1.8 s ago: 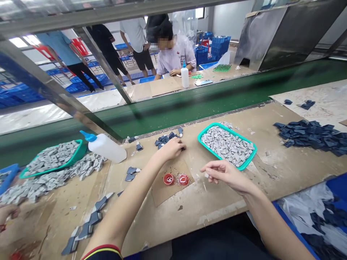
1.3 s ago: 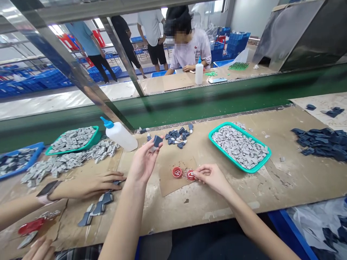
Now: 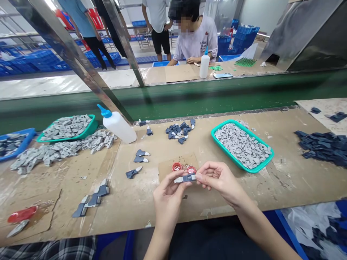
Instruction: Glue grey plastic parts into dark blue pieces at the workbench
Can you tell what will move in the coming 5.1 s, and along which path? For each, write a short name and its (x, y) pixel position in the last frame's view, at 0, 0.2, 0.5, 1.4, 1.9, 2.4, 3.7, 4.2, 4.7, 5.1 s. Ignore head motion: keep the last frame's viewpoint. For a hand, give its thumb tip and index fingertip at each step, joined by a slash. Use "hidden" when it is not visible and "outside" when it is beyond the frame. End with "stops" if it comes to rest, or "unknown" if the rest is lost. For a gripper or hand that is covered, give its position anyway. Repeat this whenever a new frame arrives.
dark blue plastic piece: (187, 178) (188, 180) (191, 184) (138, 170) (126, 171) (126, 171) hidden hidden hidden hidden
dark blue plastic piece: (182, 140) (182, 140) (182, 140) (182, 140) (182, 140) (175, 136) (189, 172) (194, 168) (168, 167) (149, 166)
small grey plastic part: hidden hidden hidden hidden (229, 138) (200, 169) (194, 174) (197, 172) hidden hidden
left hand: (189, 182)/(184, 173) (189, 183)/(184, 173) (191, 186)/(187, 178) (137, 178)/(140, 161) (177, 145)/(178, 136) (177, 139)/(176, 132) (192, 177)/(186, 167) (199, 178)/(191, 161) unknown
right hand: (196, 177)/(197, 177) (192, 179)/(196, 177) (193, 182)/(194, 175) (225, 138)/(225, 135) (231, 141)/(227, 139) (201, 168)/(202, 169) (198, 173)/(198, 175) (197, 172)/(202, 172) (230, 141)/(231, 139) (231, 139)/(229, 138)

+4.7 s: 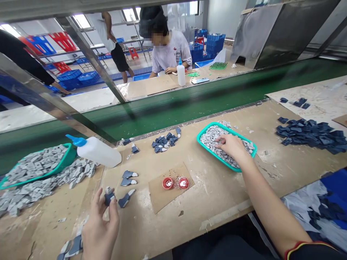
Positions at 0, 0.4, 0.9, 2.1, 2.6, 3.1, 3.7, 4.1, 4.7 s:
dark blue plastic piece: (151, 195) (128, 200) (95, 207) stops
dark blue plastic piece: hidden hidden (158, 153) (175, 198) (181, 200) (153, 197) (127, 193) (112, 192) (112, 192)
dark blue plastic piece: hidden hidden hidden hidden hidden hidden hidden (157, 146) (133, 180)
small grey plastic part: hidden (217, 141) (184, 184) (184, 193) (188, 199) hidden hidden hidden hidden
small grey plastic part: hidden hidden hidden hidden hidden hidden (203, 147) (184, 184) (183, 186)
right hand: (217, 145)/(218, 142) (217, 143)/(215, 143) (186, 184)/(189, 184) (184, 194)/(189, 195) (185, 201)/(191, 197) (214, 138)/(215, 138) (204, 148)/(203, 148) (185, 185)/(189, 183) (183, 187)/(187, 187)

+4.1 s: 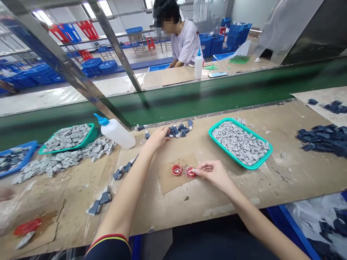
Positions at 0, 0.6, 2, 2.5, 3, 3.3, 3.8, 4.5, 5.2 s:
dark blue plastic piece: (169, 133) (147, 158) (187, 172) (145, 161) (142, 158) (147, 135) (143, 144) stops
dark blue plastic piece: hidden hidden hidden hidden hidden hidden (171, 135) (156, 168) (184, 175)
small grey plastic part: hidden hidden hidden hidden (210, 154) (197, 170) (191, 172) (190, 173) (190, 175)
left hand: (170, 138)/(171, 134) (144, 157)/(148, 154) (193, 180)/(188, 164) (147, 162)/(145, 157) (146, 158)/(140, 152) (151, 147)/(154, 138) (173, 139)/(174, 136) (155, 167)/(157, 161) (186, 178)/(184, 168)
right hand: (193, 171)/(196, 171) (190, 173)/(194, 174) (193, 175)/(197, 177) (228, 136)/(231, 134) (212, 154)/(212, 154) (198, 170)/(200, 171) (191, 172)/(195, 174) (190, 173)/(193, 175) (190, 176)/(194, 178)

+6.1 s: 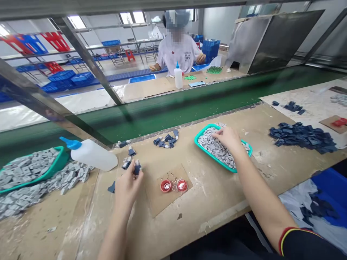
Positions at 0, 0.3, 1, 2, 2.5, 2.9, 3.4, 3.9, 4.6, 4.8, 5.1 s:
dark blue plastic piece: (137, 168) hidden hidden (130, 178) (130, 178) hidden hidden hidden hidden hidden hidden
dark blue plastic piece: hidden hidden (149, 156) (163, 201) (174, 199) (179, 200) (147, 186) (134, 190) (116, 196) stops
dark blue plastic piece: hidden hidden hidden hidden hidden hidden hidden (164, 146) (151, 152) (134, 172) (130, 189)
small grey plastic part: hidden hidden (193, 173) (185, 188) (183, 196) (186, 198) hidden hidden hidden hidden hidden
small grey plastic part: hidden hidden hidden hidden hidden hidden hidden hidden (191, 181) (182, 188) (182, 188)
left hand: (144, 171)/(137, 160) (140, 168)/(146, 162) (150, 159)/(150, 151) (164, 204)/(159, 196) (177, 200)/(173, 191) (186, 205)/(180, 191) (155, 191)/(146, 179) (133, 172)/(131, 164) (152, 152)/(154, 148) (129, 170)/(137, 165) (130, 190)/(132, 182)
right hand: (215, 134)/(218, 134) (212, 136)/(214, 136) (196, 173)/(195, 172) (184, 188)/(187, 188) (184, 197)/(187, 198) (182, 199)/(189, 195) (215, 134)/(217, 133) (212, 134)/(213, 134) (192, 180)/(191, 180) (184, 187)/(186, 186) (182, 188)/(186, 189)

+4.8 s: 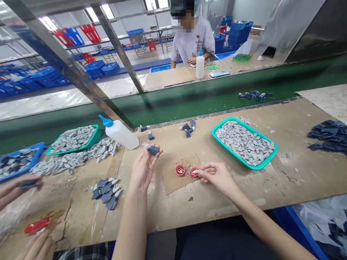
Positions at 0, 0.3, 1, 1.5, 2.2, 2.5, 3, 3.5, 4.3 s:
dark blue plastic piece: (153, 150) (149, 164) (181, 175) (190, 178) (149, 167) (145, 166) (135, 166) stops
dark blue plastic piece: hidden hidden hidden hidden hidden hidden (187, 127) (162, 130) (163, 170)
small grey plastic part: (195, 172) (194, 172) (197, 171) (194, 179) hidden hidden hidden hidden hidden
small grey plastic part: hidden hidden hidden hidden hidden hidden (205, 158) (193, 171) (193, 171)
left hand: (149, 148)/(155, 146) (149, 165)/(150, 159) (182, 177)/(177, 170) (191, 181)/(187, 173) (154, 170)/(148, 160) (141, 163)/(143, 155) (190, 118)/(183, 123) (162, 128)/(165, 128) (162, 170)/(161, 164)
right hand: (196, 171)/(198, 172) (194, 172)/(198, 174) (198, 171)/(200, 174) (192, 178)/(200, 179) (239, 126)/(240, 125) (233, 127)/(236, 127) (206, 158)/(208, 160) (193, 172)/(197, 174) (194, 171)/(205, 168)

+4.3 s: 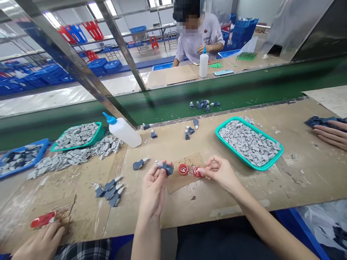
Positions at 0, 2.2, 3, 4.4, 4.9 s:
white glue bottle with blue nozzle: (125, 132) (121, 131) (136, 152) (170, 164) (171, 161)
bunch of dark blue pieces: (204, 105) (173, 112) (160, 105) (194, 127) (194, 127)
left hand: (166, 168)/(165, 162) (134, 135)/(122, 131) (125, 157)/(130, 140) (153, 167)/(171, 149) (154, 165)/(172, 147)
right hand: (198, 171)/(209, 168) (171, 114)/(172, 114) (156, 109)/(157, 106) (253, 152)/(253, 152) (251, 155)/(251, 159)

